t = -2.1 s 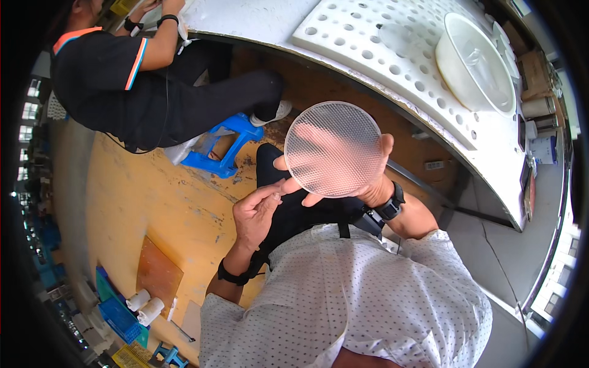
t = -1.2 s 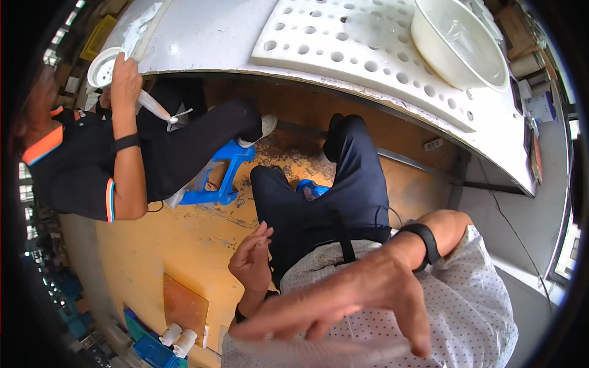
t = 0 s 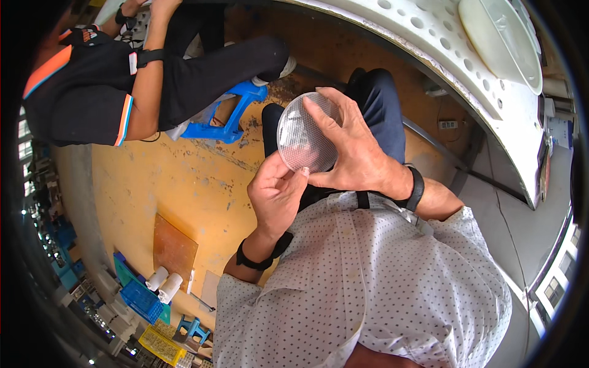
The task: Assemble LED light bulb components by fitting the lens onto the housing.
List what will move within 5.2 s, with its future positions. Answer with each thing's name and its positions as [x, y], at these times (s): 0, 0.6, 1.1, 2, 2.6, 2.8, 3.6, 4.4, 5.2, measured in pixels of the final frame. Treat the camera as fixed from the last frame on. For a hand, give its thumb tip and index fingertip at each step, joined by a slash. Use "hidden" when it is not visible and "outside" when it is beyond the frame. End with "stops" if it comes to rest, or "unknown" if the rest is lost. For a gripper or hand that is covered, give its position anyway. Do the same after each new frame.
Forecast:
clear round textured lens: [308, 133] [310, 137] [313, 147] [316, 146] [319, 136] [320, 136] [325, 140] [321, 158] [318, 149]
left hand: [304, 169]/[296, 144] [300, 152]/[296, 155] [262, 139]/[264, 130] [271, 125]/[282, 135] [308, 163]/[309, 158] [308, 163]/[310, 156] [309, 148]/[311, 147] [256, 108]/[270, 115] [284, 117]/[294, 121]
right hand: [308, 171]/[307, 101] [314, 163]/[307, 107] [317, 179]/[309, 122] [321, 176]/[311, 120] [317, 164]/[318, 111] [317, 164]/[321, 107] [324, 165]/[322, 114] [328, 184]/[313, 140] [322, 178]/[309, 126]

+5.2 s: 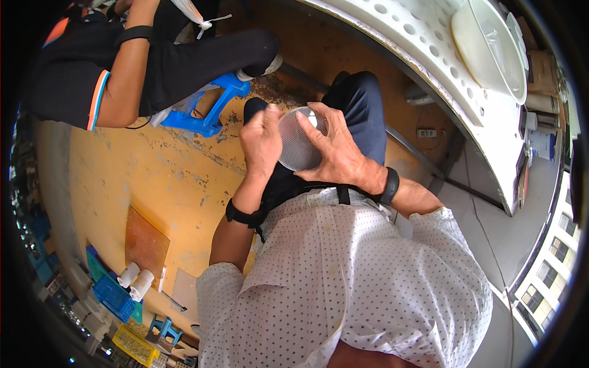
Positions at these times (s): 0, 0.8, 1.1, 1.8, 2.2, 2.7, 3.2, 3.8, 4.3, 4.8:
clear round textured lens: [302, 140] [307, 118] [308, 118] [306, 117] [296, 133] [303, 119] [293, 143] [285, 126] [282, 125] [279, 124]
left hand: [270, 106]/[280, 112] [281, 146]/[289, 139] [284, 144]/[290, 137] [251, 122]/[276, 107] [248, 124]/[273, 114] [239, 131]/[245, 124] [278, 106]/[278, 107] [276, 132]/[277, 106] unknown
right hand: [303, 170]/[296, 115] [300, 151]/[312, 88] [300, 151]/[312, 88] [302, 153]/[312, 86] [300, 163]/[295, 104] [301, 153]/[306, 89] [300, 170]/[283, 123] [321, 136]/[347, 69] [297, 150]/[301, 93] [334, 70]/[334, 62]

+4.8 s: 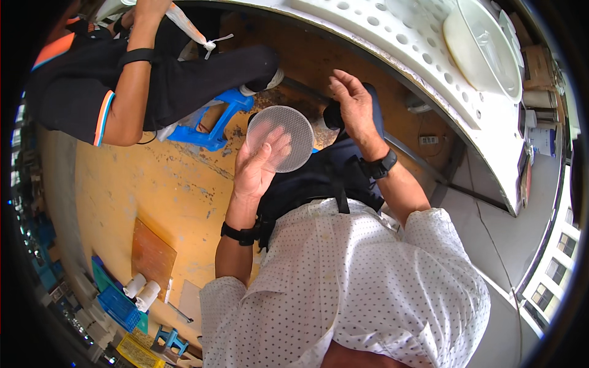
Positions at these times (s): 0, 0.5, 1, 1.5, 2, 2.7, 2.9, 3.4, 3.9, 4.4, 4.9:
clear round textured lens: [280, 139] [276, 134] [279, 132] [299, 59] outside outside outside outside [311, 72] [306, 90] [306, 87]
white conical bulb housing: hidden hidden hidden outside outside outside outside [298, 14] [287, 85] [287, 98] [291, 96]
left hand: [267, 144]/[269, 122] [264, 138]/[264, 118] [270, 136]/[269, 114] [233, 126]/[241, 118] [248, 119]/[247, 107] outside outside [276, 14]/[294, 11] [305, 109]/[290, 75] [294, 116]/[285, 87] [290, 114]/[286, 96]
right hand: [331, 84]/[331, 76] [297, 137]/[294, 104] [297, 153]/[286, 94] [296, 93]/[301, 20] outside outside outside [351, 17]/outside [312, 120]/[299, 33] [310, 137]/[293, 55] [315, 130]/[294, 58]

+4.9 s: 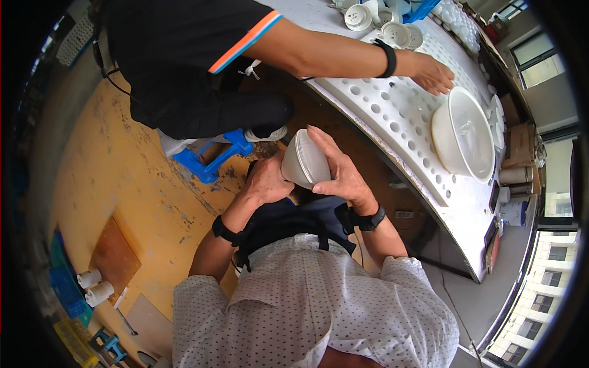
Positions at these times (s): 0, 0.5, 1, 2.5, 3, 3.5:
clear round textured lens: [314, 159] [315, 161] [319, 166] [318, 173] [319, 176] [323, 183]
white conical bulb housing: [297, 161] [301, 165] [305, 170] [308, 170] [310, 172] [313, 180]
left hand: [292, 174]/[292, 159] [295, 181]/[293, 167] [313, 195]/[302, 151] [322, 182]/[303, 151] [321, 179]/[306, 149] [324, 184]/[314, 150]
right hand: [313, 194]/[310, 132] [305, 200]/[312, 134] [311, 197]/[313, 140] [308, 201]/[315, 148] [308, 202]/[317, 151] [312, 205]/[322, 162]

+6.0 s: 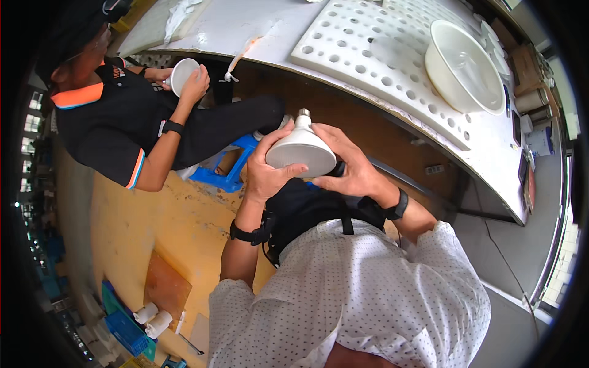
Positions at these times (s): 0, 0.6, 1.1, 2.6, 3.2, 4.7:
clear round textured lens: [301, 159] [318, 170] [333, 168] [500, 32] [475, 9] [469, 12]
white conical bulb housing: [302, 145] [315, 151] [335, 159] [503, 29] [474, 11] [467, 14]
left hand: [303, 169]/[286, 130] [316, 178]/[310, 138] [336, 179]/[325, 140] [505, 32]/[489, 15] [405, 52]/[396, 40] [402, 82]/[401, 80]
right hand: [319, 179]/[314, 129] [328, 179]/[325, 139] [341, 182]/[336, 137] [509, 33]/[500, 24] [479, 7]/[475, 13] [505, 47]/[502, 55]

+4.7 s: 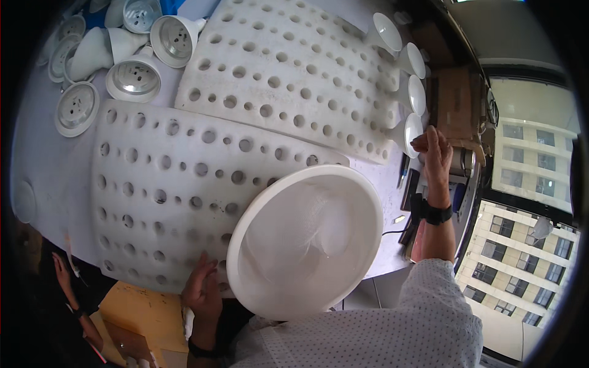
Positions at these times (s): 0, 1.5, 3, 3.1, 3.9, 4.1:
left hand: [211, 274]/[210, 265] [181, 351]/[197, 343] [173, 305]/[176, 307] [176, 305]/[178, 304] [178, 292]/[178, 293] [180, 290]/[180, 292]
right hand: [433, 127]/[420, 134] [192, 367]/[179, 355] [241, 325]/[243, 323] [234, 312]/[233, 305] [230, 273]/[226, 259] [234, 275]/[229, 261]

